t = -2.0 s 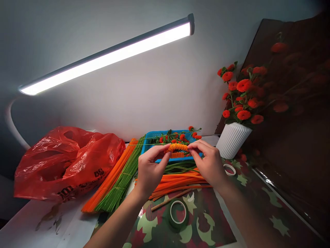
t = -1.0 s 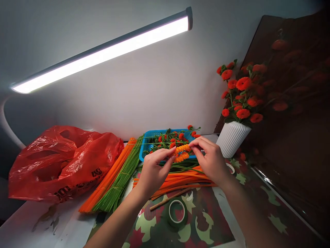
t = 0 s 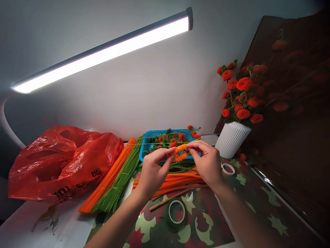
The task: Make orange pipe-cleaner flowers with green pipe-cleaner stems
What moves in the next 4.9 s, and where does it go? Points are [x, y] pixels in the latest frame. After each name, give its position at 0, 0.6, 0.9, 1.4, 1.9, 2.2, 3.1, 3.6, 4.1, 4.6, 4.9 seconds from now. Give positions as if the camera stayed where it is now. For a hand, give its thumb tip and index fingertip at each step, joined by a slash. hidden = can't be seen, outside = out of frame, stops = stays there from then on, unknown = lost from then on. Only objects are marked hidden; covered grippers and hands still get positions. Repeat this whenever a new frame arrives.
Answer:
left hand: [174, 156]/[177, 150] [173, 154]/[173, 146] [172, 151]/[167, 148] [174, 155]/[176, 150] [173, 154]/[173, 147] [173, 154]/[170, 149] [178, 161]/[181, 154] [186, 168]/[185, 170] [175, 154]/[172, 151] [171, 154]/[171, 150] [171, 155]/[169, 154]

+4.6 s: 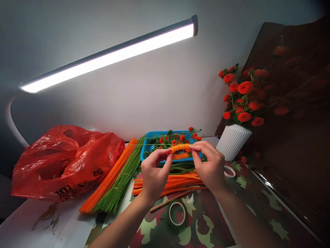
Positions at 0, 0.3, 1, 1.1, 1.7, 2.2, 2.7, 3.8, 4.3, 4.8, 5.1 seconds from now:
orange coiled pipe-cleaner flower with green stem: [180, 150] [181, 151] [188, 155] [190, 158] [189, 169] [188, 165] [187, 159] [176, 156] [177, 158] stops
left hand: [172, 155]/[172, 152] [173, 156]/[170, 155] [182, 164]/[181, 166] [185, 168]/[182, 169] [185, 176]/[184, 173] [183, 169]/[185, 153] [181, 163]/[185, 150] [176, 155]/[175, 146] [176, 157]/[180, 153] [176, 157]/[178, 154] [176, 157]/[178, 155]
right hand: [196, 149]/[189, 150] [196, 148]/[190, 150] [198, 147]/[193, 148] [198, 148]/[193, 149] [191, 157]/[189, 158] [191, 154]/[190, 154] [193, 147]/[191, 147] [183, 154]/[183, 151] [190, 152]/[182, 154] [187, 154]/[180, 153] [187, 155]/[179, 155]

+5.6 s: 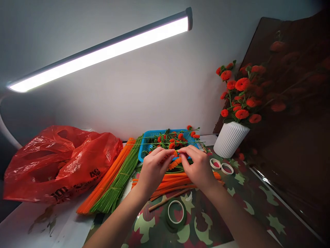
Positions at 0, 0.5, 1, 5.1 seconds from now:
orange coiled pipe-cleaner flower with green stem: [174, 160] [175, 162] [177, 152] [174, 153]
left hand: [173, 156]/[176, 154] [175, 158]/[178, 157] [177, 159]/[175, 148] [166, 164]/[169, 145]
right hand: [183, 154]/[177, 154] [182, 154]/[177, 157] [189, 148]/[186, 149] unknown

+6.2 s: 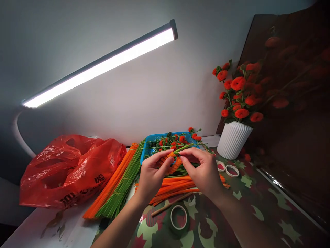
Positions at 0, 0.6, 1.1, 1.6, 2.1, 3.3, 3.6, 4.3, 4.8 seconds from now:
orange coiled pipe-cleaner flower with green stem: [173, 161] [175, 163] [178, 166] [178, 167] [177, 166] [174, 155] [174, 164] [174, 161] [177, 163]
left hand: [174, 158]/[174, 152] [174, 161]/[177, 154] [175, 163]/[178, 158] [175, 163]/[178, 159] [176, 161]/[177, 159] [169, 156]/[168, 148] [173, 161]/[171, 156] [170, 158]/[170, 156] [174, 162]/[176, 158]
right hand: [183, 157]/[178, 157] [185, 158]/[177, 158] [185, 157]/[179, 160] [184, 158]/[179, 161] [182, 159]/[178, 163] [181, 155]/[182, 151] [175, 163]/[172, 160] [178, 157]/[173, 155] [177, 157]/[172, 160]

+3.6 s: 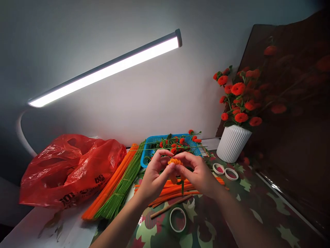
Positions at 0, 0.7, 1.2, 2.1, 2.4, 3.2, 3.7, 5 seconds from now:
orange coiled pipe-cleaner flower with green stem: [175, 166] [175, 162] [177, 165] [178, 164] [178, 164] [169, 160] [172, 159] [169, 198]
left hand: [174, 163]/[172, 157] [172, 159]/[171, 157] [175, 163]/[177, 160] [175, 163]/[175, 163] [175, 164]/[175, 167] [160, 154]/[159, 159] [156, 151]/[155, 157] [146, 197]/[154, 197]
right hand: [176, 165]/[172, 162] [179, 158]/[174, 157] [178, 158]/[173, 161] [179, 158]/[174, 160] [179, 158]/[175, 161] [187, 157]/[198, 171] [185, 172]/[193, 182] [182, 207]/[190, 223]

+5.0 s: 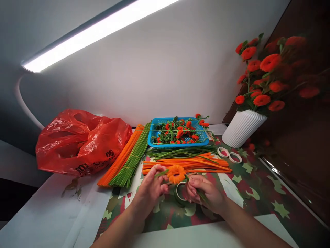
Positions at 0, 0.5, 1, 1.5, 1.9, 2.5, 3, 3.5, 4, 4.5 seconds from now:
orange coiled pipe-cleaner flower with green stem: [176, 174] [168, 185] [161, 180] [158, 177] [166, 176] [171, 201] [168, 199] [172, 209] [170, 217] [167, 218]
left hand: [155, 171]/[162, 172] [181, 196]/[181, 179] [172, 179]/[167, 177] [167, 175]/[164, 168] [166, 174]/[168, 171] [183, 218]/[180, 199] [184, 207]/[174, 200] [176, 229]/[182, 210] [172, 239]/[179, 223] outside/[174, 225]
right hand: [189, 182]/[195, 194] [179, 193]/[182, 211] [178, 196]/[190, 211] [179, 198]/[192, 212] [185, 196]/[191, 209] [181, 199]/[192, 213] [178, 202]/[191, 214] [181, 204]/[186, 220] [185, 211]/[197, 219] [190, 210]/[201, 214]

